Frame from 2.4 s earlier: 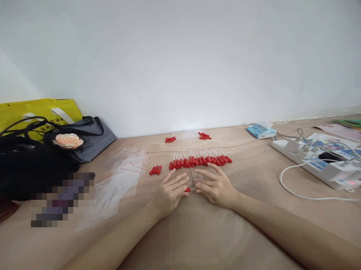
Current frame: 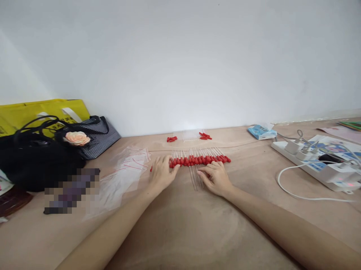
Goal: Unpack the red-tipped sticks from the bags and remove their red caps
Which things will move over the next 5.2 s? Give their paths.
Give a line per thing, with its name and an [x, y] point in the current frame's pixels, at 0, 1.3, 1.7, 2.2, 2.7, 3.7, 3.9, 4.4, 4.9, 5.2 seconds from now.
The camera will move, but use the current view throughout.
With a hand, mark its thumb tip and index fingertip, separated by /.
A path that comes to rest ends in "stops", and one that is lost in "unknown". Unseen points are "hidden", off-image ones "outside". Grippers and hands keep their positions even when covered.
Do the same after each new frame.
red rubber cap: [171, 164] [185, 181] [188, 178] [191, 174] [187, 173] [189, 184] [188, 184] [180, 180] [161, 166] [163, 167]
clear glass tube: hidden [194, 180] [197, 178] [200, 176] [195, 177] [195, 183] [194, 184] [198, 178] [205, 166] [203, 170]
left hand: [179, 166]/[174, 165] [181, 182]/[183, 181] [187, 181]/[187, 180] [189, 175]/[188, 177] [192, 178]/[193, 174] [190, 183]/[194, 178] [188, 185]/[192, 182] [178, 181]/[184, 181] [161, 168]/[164, 161] [171, 173]/[171, 173]
right hand: [199, 173]/[199, 174] [196, 181]/[195, 179] [199, 179]/[198, 179] [203, 179]/[201, 179] [198, 179]/[197, 183] [196, 181]/[191, 177] [197, 182]/[193, 181] [203, 179]/[198, 178] [211, 173]/[206, 169] [210, 174]/[206, 175]

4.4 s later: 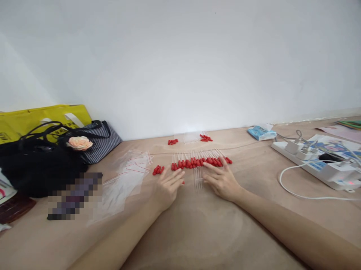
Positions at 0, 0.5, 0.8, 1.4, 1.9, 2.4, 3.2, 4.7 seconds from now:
red rubber cap: [183, 182] [164, 169] [166, 169] [169, 170] stops
clear glass tube: [201, 179] [207, 167] [206, 171] hidden hidden hidden hidden hidden
red rubber cap: hidden hidden hidden [173, 167] [172, 167] [171, 166] [190, 182] [191, 185]
clear glass tube: hidden hidden hidden [173, 157] hidden hidden [191, 167] [197, 184]
left hand: [181, 184]/[187, 183] [164, 171]/[166, 164] [173, 176]/[174, 175] [199, 190]/[198, 187] [181, 172]/[181, 172] [174, 161]/[170, 165] [190, 172]/[190, 179] [190, 187]/[192, 186]
right hand: [206, 181]/[201, 180] [214, 174]/[208, 170] [213, 176]/[208, 176] [207, 179]/[202, 179] [210, 178]/[205, 177] [210, 176]/[206, 177] [210, 176]/[206, 175] [200, 185]/[198, 185]

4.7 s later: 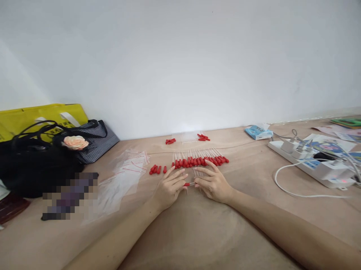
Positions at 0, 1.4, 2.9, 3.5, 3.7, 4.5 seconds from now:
red rubber cap: [187, 184] [185, 179] [160, 170] hidden hidden hidden
clear glass tube: [193, 184] [196, 177] hidden hidden hidden hidden
left hand: [187, 186]/[188, 185] [188, 184]/[190, 177] [164, 171]/[164, 169] [174, 171]/[170, 168] [174, 168]/[171, 168] [172, 172]/[171, 175]
right hand: [197, 184]/[195, 185] [196, 179]/[194, 176] [205, 174]/[202, 175] stops

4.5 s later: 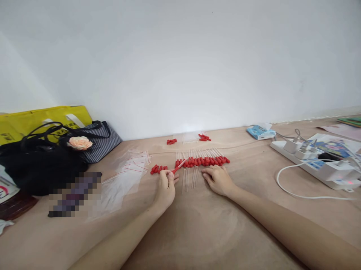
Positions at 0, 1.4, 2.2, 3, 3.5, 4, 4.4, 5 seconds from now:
red rubber cap: [174, 171] [190, 187] [173, 179] [188, 179] [188, 178] [198, 176] [211, 169] hidden
clear glass tube: [184, 162] [195, 186] [205, 173] [201, 175] hidden hidden hidden hidden
left hand: [172, 172]/[171, 175] [187, 190]/[192, 189] [174, 186]/[177, 182] [192, 186]/[190, 182] [189, 183]/[191, 181] [185, 179]/[186, 171] [179, 166]/[180, 162] [171, 168]/[172, 167]
right hand: [205, 174]/[202, 175] [198, 186]/[194, 187] [210, 177]/[203, 175] [204, 179]/[199, 174] [204, 176]/[199, 171] [206, 177]/[204, 177] [217, 170]/[217, 172] [210, 177]/[210, 176]

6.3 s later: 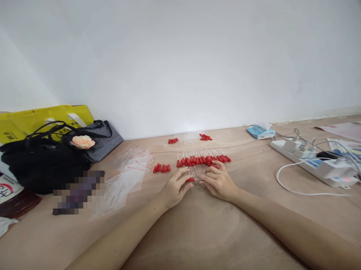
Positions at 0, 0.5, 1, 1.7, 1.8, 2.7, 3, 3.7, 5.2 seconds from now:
red rubber cap: [190, 180] [190, 184] [180, 178] [185, 179] [185, 179] [186, 180] [174, 171] [157, 166] hidden
red rubber cap: [178, 164] [178, 164] [178, 164] [178, 164] [178, 164] [178, 164] [178, 164] [178, 164] [191, 181]
clear glass tube: [178, 155] [178, 155] [178, 155] [178, 155] [178, 155] [178, 155] [178, 155] [178, 155] [197, 182]
left hand: [190, 184]/[194, 178] [188, 184]/[191, 189] [180, 178]/[181, 183] [193, 190]/[190, 179] [193, 190]/[190, 179] [193, 190]/[192, 175] [175, 172]/[176, 175] [164, 164]/[160, 163] [189, 185]/[187, 186]
right hand: [202, 181]/[198, 178] [202, 183]/[201, 184] [205, 179]/[201, 176] [193, 183]/[194, 178] [192, 185]/[192, 177] [207, 174]/[208, 179] [207, 175]/[208, 179] [206, 175]/[208, 179] [198, 183]/[194, 178]

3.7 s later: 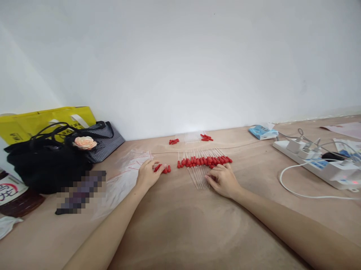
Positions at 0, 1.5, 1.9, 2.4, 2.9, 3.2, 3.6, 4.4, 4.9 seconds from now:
red rubber cap: [179, 164] [191, 182] [190, 184] [192, 185] [191, 186] [180, 181] [159, 163] [160, 168] hidden
clear glass tube: [179, 156] [197, 183] [196, 185] [196, 184] [197, 185] [198, 179] [198, 174] hidden hidden
left hand: [164, 165]/[160, 164] [189, 186]/[188, 187] [191, 185]/[193, 175] [187, 186]/[189, 190] [186, 185]/[188, 190] [177, 181]/[180, 182] [161, 164]/[158, 161] [165, 167]/[164, 167] [173, 168]/[170, 164]
right hand: [207, 176]/[208, 180] [198, 184]/[194, 180] [198, 184]/[194, 181] [200, 184]/[197, 185] [203, 184]/[199, 185] [205, 180]/[201, 176] [203, 179]/[198, 177] [180, 190]/[188, 180] [202, 178]/[206, 179]

